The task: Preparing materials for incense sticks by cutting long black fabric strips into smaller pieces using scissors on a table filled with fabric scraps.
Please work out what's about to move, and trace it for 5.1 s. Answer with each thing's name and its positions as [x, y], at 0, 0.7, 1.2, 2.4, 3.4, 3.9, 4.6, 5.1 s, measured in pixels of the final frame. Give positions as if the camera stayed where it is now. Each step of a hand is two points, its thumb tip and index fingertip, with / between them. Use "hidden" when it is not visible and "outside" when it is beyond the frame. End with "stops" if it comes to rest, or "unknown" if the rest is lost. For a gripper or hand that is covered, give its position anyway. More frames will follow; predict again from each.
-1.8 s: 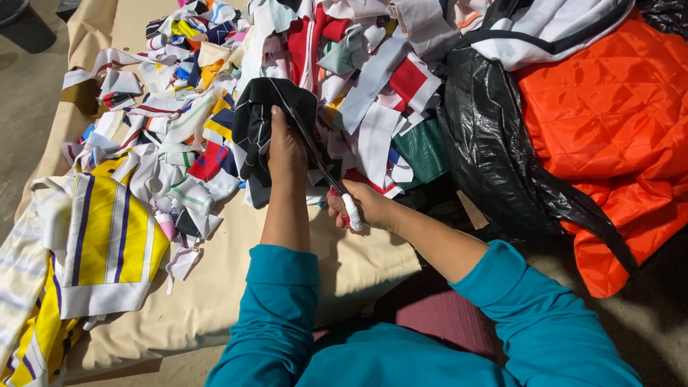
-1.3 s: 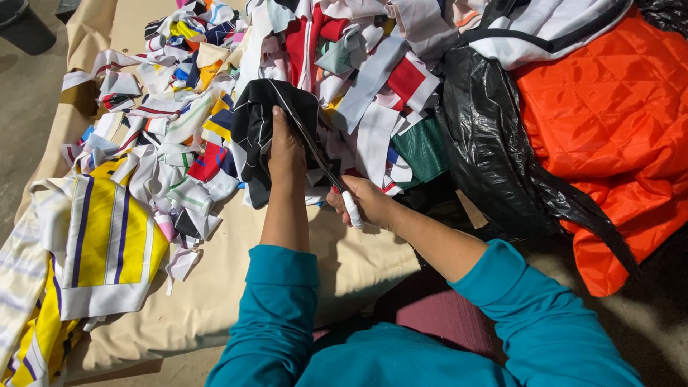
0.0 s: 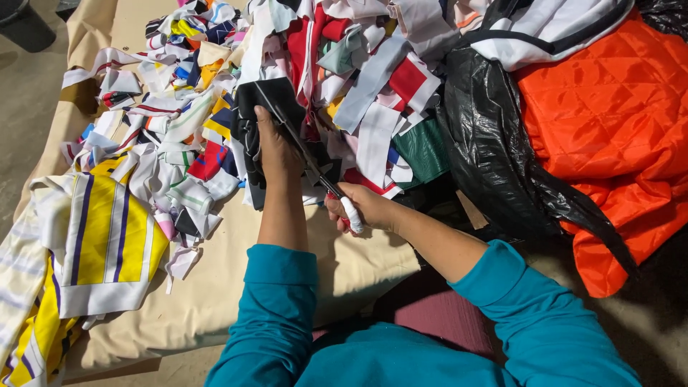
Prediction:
large scissors with red and white wrapped handles: [316, 170] [322, 167] [322, 169] [325, 164] [317, 170] [326, 165] stops
black pinstriped fabric piece with white trim: [261, 123] [268, 123] [266, 124] [271, 123] [263, 123] [276, 118] stops
left hand: [253, 106]/[279, 92] [271, 111]/[291, 96] [261, 105]/[285, 95] [278, 107]/[293, 96] [260, 108]/[280, 99] [286, 112]/[301, 104] [284, 113]/[297, 106] [288, 123]/[300, 112]

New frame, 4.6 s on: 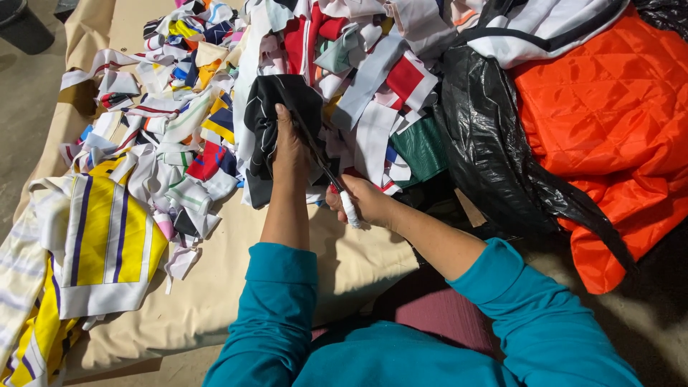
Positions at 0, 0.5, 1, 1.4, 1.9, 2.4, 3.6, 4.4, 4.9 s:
left hand: [281, 112]/[294, 106] [286, 122]/[297, 112] [285, 98]/[307, 100] [259, 105]/[286, 93] [291, 106]/[316, 100] [267, 103]/[292, 96] [283, 102]/[312, 97] [253, 103]/[274, 91] [270, 106]/[295, 91]
right hand: [318, 196]/[331, 199] [321, 191]/[334, 199] [322, 188]/[332, 195] [317, 196]/[326, 204] [323, 182]/[328, 194] [323, 196]/[334, 200] [324, 183]/[330, 192] [321, 190]/[323, 208] [325, 183]/[325, 195]

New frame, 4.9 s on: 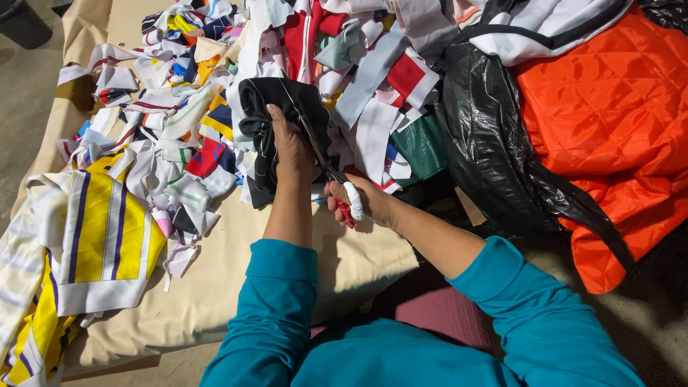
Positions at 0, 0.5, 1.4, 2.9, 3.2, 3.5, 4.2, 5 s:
black pinstriped fabric piece with white trim: [270, 121] [271, 121] [269, 120] [275, 120] [263, 125] [267, 123] [285, 128] [261, 128]
left hand: [271, 103]/[296, 89] [270, 103]/[296, 89] [275, 104]/[289, 102] [277, 107]/[300, 100] [259, 98]/[283, 91] [270, 101]/[290, 93] [298, 102]/[320, 99] [260, 106]/[282, 101]
right hand: [327, 182]/[326, 194] [321, 186]/[331, 196] [320, 189]/[328, 196] [322, 185]/[336, 195] [321, 200]/[334, 202] [319, 191]/[327, 203] [325, 177]/[331, 193] [321, 193]/[329, 199]

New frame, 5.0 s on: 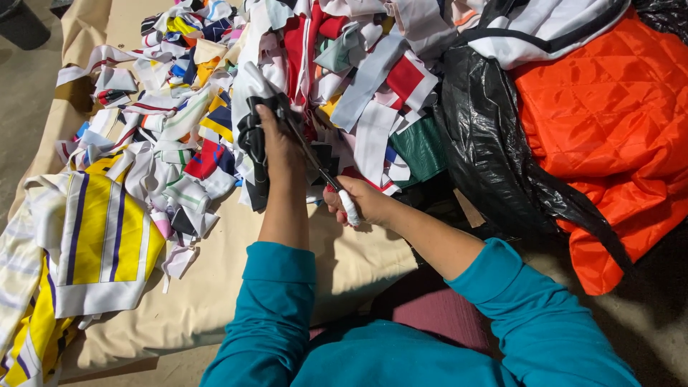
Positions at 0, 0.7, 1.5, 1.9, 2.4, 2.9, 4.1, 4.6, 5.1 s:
black pinstriped fabric piece with white trim: [260, 129] [280, 134] [268, 128] [272, 132] [275, 134] [274, 133] [276, 134] [265, 133] [266, 135]
left hand: [259, 107]/[281, 102] [291, 102]/[323, 99] [266, 104]/[291, 96] [275, 102]/[304, 93] [282, 105]/[311, 97] [278, 104]/[307, 97] [287, 103]/[317, 97] [270, 102]/[296, 100] [278, 105]/[292, 97]
right hand: [319, 194]/[327, 199] [325, 177]/[326, 196] [323, 180]/[326, 199] [324, 180]/[325, 196] [324, 179]/[329, 194] [321, 181]/[326, 195] [323, 181]/[329, 192] [320, 195]/[331, 199] [322, 188]/[327, 202]

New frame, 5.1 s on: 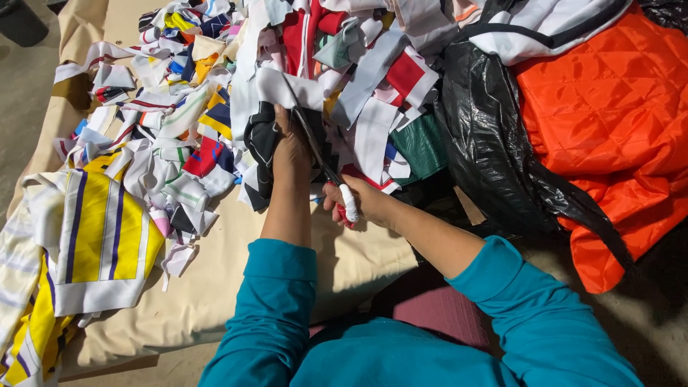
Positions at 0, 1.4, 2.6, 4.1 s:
large scissors with red and white wrapped handles: [321, 163] [326, 159] [333, 149] [339, 143]
black pinstriped fabric piece with white trim: [267, 132] [260, 138] [277, 144] [276, 144]
left hand: [279, 103]/[293, 94] [258, 104]/[282, 104] [294, 99]/[317, 98] [295, 112]/[305, 112]
right hand: [322, 186]/[328, 200] [322, 181]/[332, 194] [327, 168]/[334, 187] [330, 163]/[338, 181]

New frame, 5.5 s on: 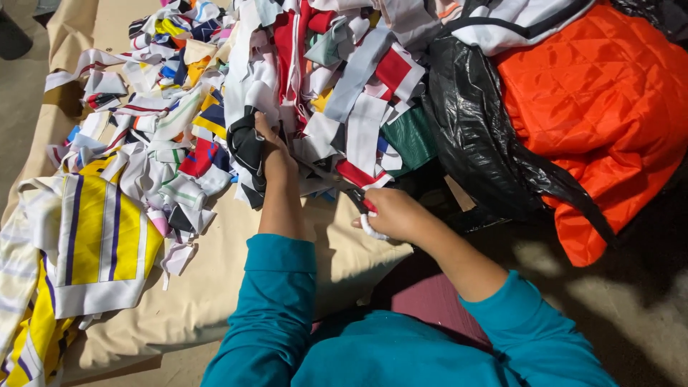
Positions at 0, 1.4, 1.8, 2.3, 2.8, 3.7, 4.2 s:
large scissors with red and white wrapped handles: [339, 185] [342, 199] stops
black pinstriped fabric piece with white trim: [248, 145] [272, 149] [292, 144] [305, 126] [338, 107] [327, 130] [328, 135]
left hand: [260, 112]/[262, 117] [292, 110]/[282, 116] [297, 124]/[294, 127] [284, 127]/[296, 117] [253, 114]/[282, 78] [296, 104]/[318, 102] [314, 114]/[318, 113]
right hand: [368, 222]/[371, 215] [351, 25]/[358, 24] [324, 144]/[324, 119] [358, 86]/[361, 92] [421, 55]/[408, 52] [358, 87]/[359, 81] [355, 125]/[351, 123]

